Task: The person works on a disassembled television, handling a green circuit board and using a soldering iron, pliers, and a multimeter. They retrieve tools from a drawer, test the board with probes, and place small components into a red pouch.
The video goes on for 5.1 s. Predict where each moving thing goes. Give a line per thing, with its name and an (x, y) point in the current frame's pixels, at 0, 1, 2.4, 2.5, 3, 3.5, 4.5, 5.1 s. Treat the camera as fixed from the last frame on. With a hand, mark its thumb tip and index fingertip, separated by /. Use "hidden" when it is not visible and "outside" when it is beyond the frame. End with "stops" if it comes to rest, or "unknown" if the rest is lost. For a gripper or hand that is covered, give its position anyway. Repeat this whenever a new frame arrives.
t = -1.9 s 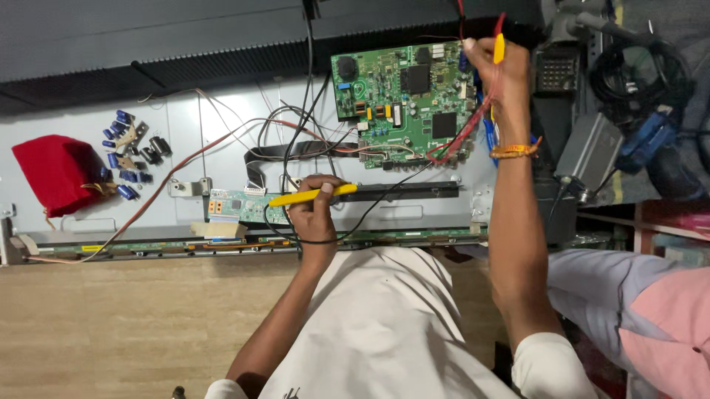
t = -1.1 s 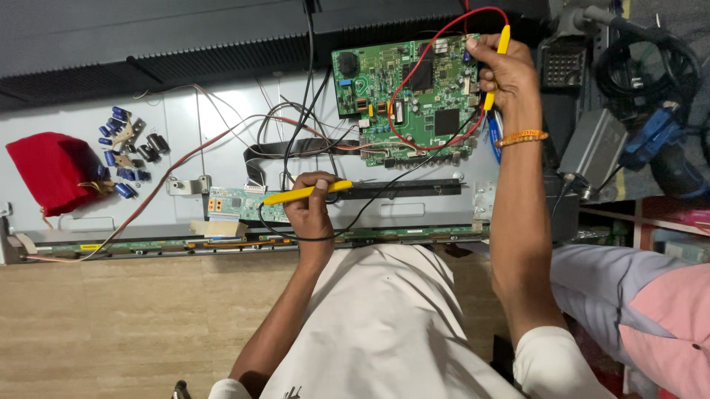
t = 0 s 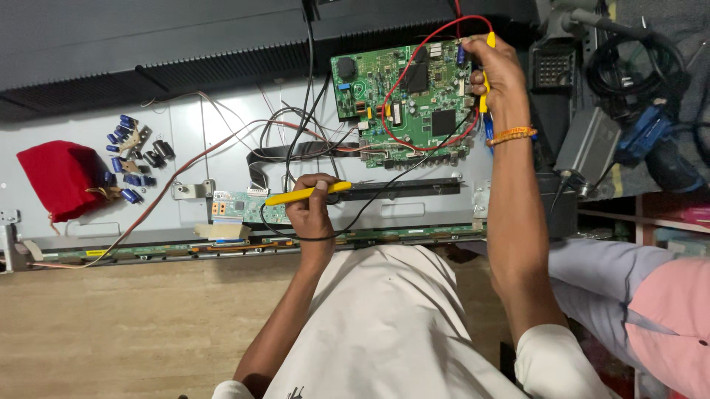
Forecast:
yellow probe with black lead: (309, 193) (310, 191) (318, 187) (317, 187) (315, 185) (329, 168) (323, 165) (318, 159)
yellow probe with red lead: (487, 72) (485, 69) (411, 199) (402, 200) (423, 186) stops
left hand: (322, 181)/(329, 185) (322, 179)/(331, 183) (339, 180)/(333, 165) (338, 179)/(333, 164) (336, 177)/(329, 162) (347, 160)/(341, 148) (340, 156)/(337, 148) (336, 150)/(334, 144)
right hand: (466, 45)/(471, 45) (462, 48)/(468, 45) (417, 207)/(415, 191) (407, 208)/(404, 193) (424, 201)/(421, 186) (408, 176)/(415, 164) stops

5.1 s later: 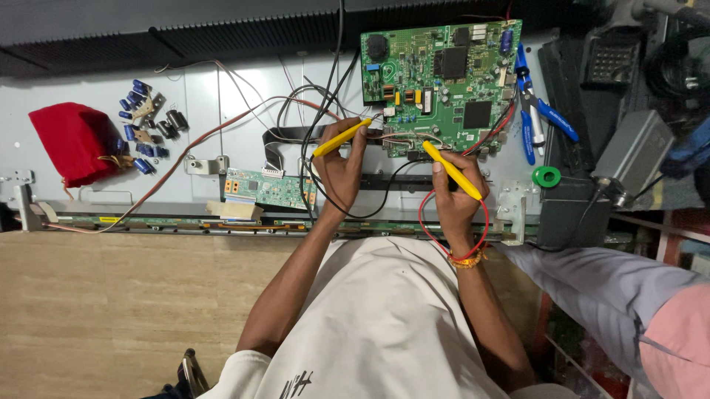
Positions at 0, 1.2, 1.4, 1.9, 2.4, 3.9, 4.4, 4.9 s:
yellow probe with black lead: (342, 137) (365, 109) (368, 73) (382, 81) (388, 78) stops
yellow probe with red lead: (453, 171) (452, 172) (452, 170) (452, 168) (443, 167) stops
left hand: (362, 129)/(360, 122) (382, 115)/(379, 106) (385, 90)/(382, 83) (396, 97)/(387, 95) (397, 97)/(390, 97) stops

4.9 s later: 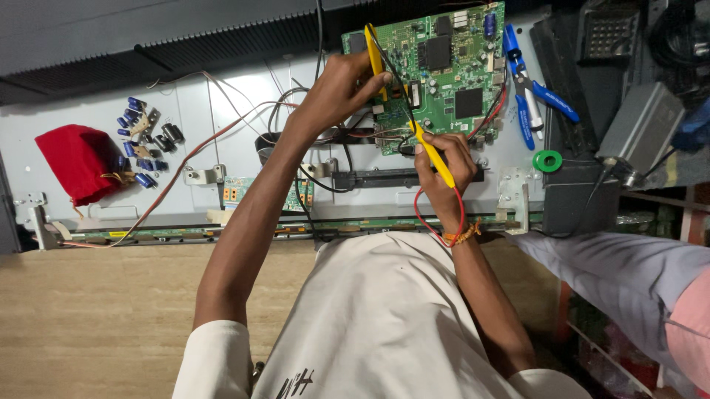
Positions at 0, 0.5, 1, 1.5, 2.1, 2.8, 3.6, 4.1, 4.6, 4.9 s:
yellow probe with black lead: (376, 60) (374, 64) (380, 64) (380, 67) (385, 68) (383, 68) (375, 68) (312, 123) (308, 143) (310, 145)
left hand: (388, 78)/(379, 79) (386, 85)/(381, 82) (390, 88)/(382, 90) (392, 90)/(383, 89) (395, 91)/(386, 91) (394, 90)/(386, 91) (387, 88)/(382, 87) (334, 113)/(331, 100) (328, 132)/(323, 118) (330, 134)/(323, 119)

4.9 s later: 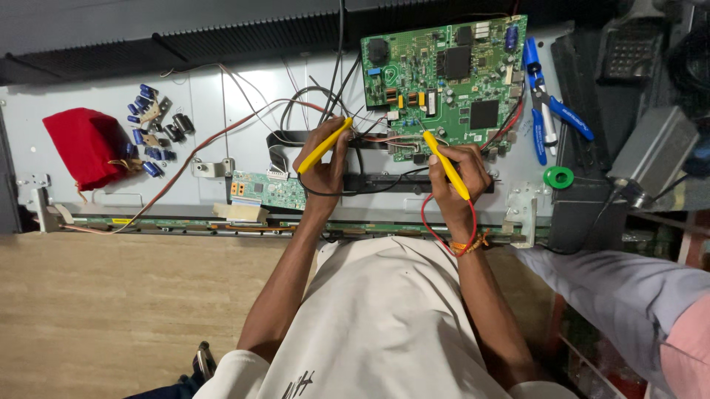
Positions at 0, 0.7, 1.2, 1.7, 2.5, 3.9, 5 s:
yellow probe with black lead: (325, 145) (349, 124) (349, 125) (351, 127) (347, 129) (353, 132) (350, 222)
yellow probe with red lead: (447, 165) (425, 157) (425, 159) (424, 155) (426, 155) (427, 144) (353, 234)
left hand: (346, 135)/(341, 120) (370, 115)/(366, 102) (369, 116)/(367, 103) (370, 115)/(367, 104) (367, 116)/(364, 105) (371, 122)/(370, 113) (366, 192)/(373, 176)
right hand: (433, 154)/(443, 148) (413, 149)/(421, 138) (411, 150)/(416, 138) (409, 150)/(414, 135) (413, 147)/(420, 134) (413, 137)/(419, 126) (480, 145)/(479, 125)

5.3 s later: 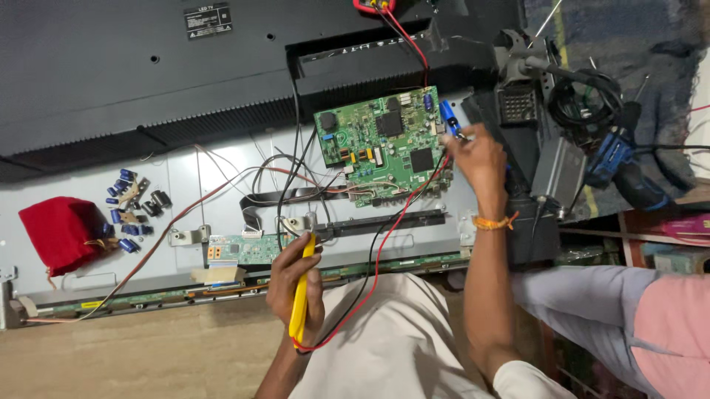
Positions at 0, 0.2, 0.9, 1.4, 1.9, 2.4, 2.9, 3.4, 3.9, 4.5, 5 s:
yellow probe with black lead: (298, 286) (307, 287) (355, 231) (296, 232) (198, 263) outside outside outside stops
yellow probe with red lead: (304, 295) (311, 296) (358, 236) (304, 222) (202, 276) outside outside outside stops
red multimeter: (374, 3) (374, 3) (374, 3) (374, 3) (289, 12) outside outside outside stops
red drawstring pouch: (61, 234) (61, 234) (61, 234) (61, 234) (61, 234) (61, 234) (61, 234) (61, 234) outside (15, 273) outside
handful of blue capacitors: (129, 197) (129, 197) (129, 197) (129, 197) (129, 197) (129, 197) (129, 197) (129, 197) (139, 217) (149, 191) (135, 262)
left hand: (312, 264)/(316, 254) (323, 265)/(328, 257) (376, 210)/(380, 204) (299, 204)/(326, 199) (190, 244)/(211, 216) outside outside outside outside outside (6, 279)/(2, 277)
right hand: (447, 140)/(463, 130) (445, 157)/(458, 138) (515, 58)/(505, 49) (393, 10)/outside (306, 27)/(304, 12) outside (72, 322)/(70, 301) (120, 245)/(123, 226) (89, 253)/(96, 210) (94, 209)/(102, 200) (76, 258)/(80, 263)

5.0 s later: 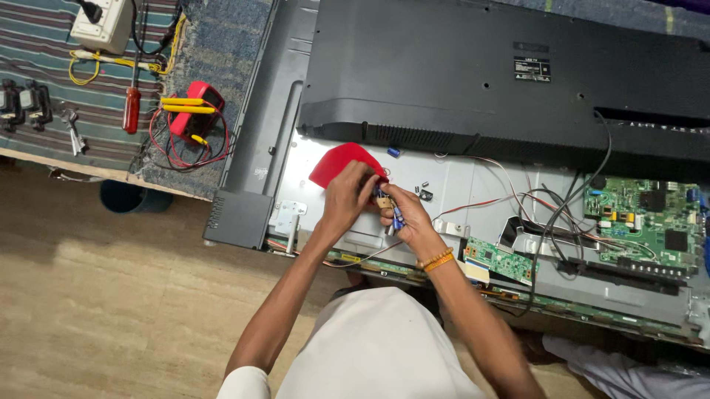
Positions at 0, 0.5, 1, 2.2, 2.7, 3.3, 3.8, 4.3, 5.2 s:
red drawstring pouch: (345, 163) (347, 173) (356, 164) (335, 174) (335, 172) (349, 176) (333, 179) (333, 180) (340, 179)
few loose blue and black capacitors: (424, 194) (424, 194) (424, 194) (424, 194) (414, 186) (401, 177) (344, 180) hidden hidden
paper strip of blue capacitors: (386, 194) (386, 194) (386, 194) (386, 194) (386, 194) (386, 194) (386, 194) (386, 194) (394, 163)
left hand: (375, 176)/(370, 174) (367, 176)/(363, 175) (373, 177)/(368, 174) (318, 160)/(319, 162) (327, 163)/(327, 167) (337, 165)/(333, 169) (322, 163)/(319, 168) (313, 165)/(309, 166) (325, 182)/(331, 159)
right hand: (385, 185)/(382, 190) (392, 174)/(377, 186) (387, 174)/(381, 181) (424, 160)/(428, 150) (394, 188)/(404, 182) (410, 156)/(395, 159) (370, 153)/(343, 167) (423, 164)/(425, 154) (397, 166)/(395, 155)

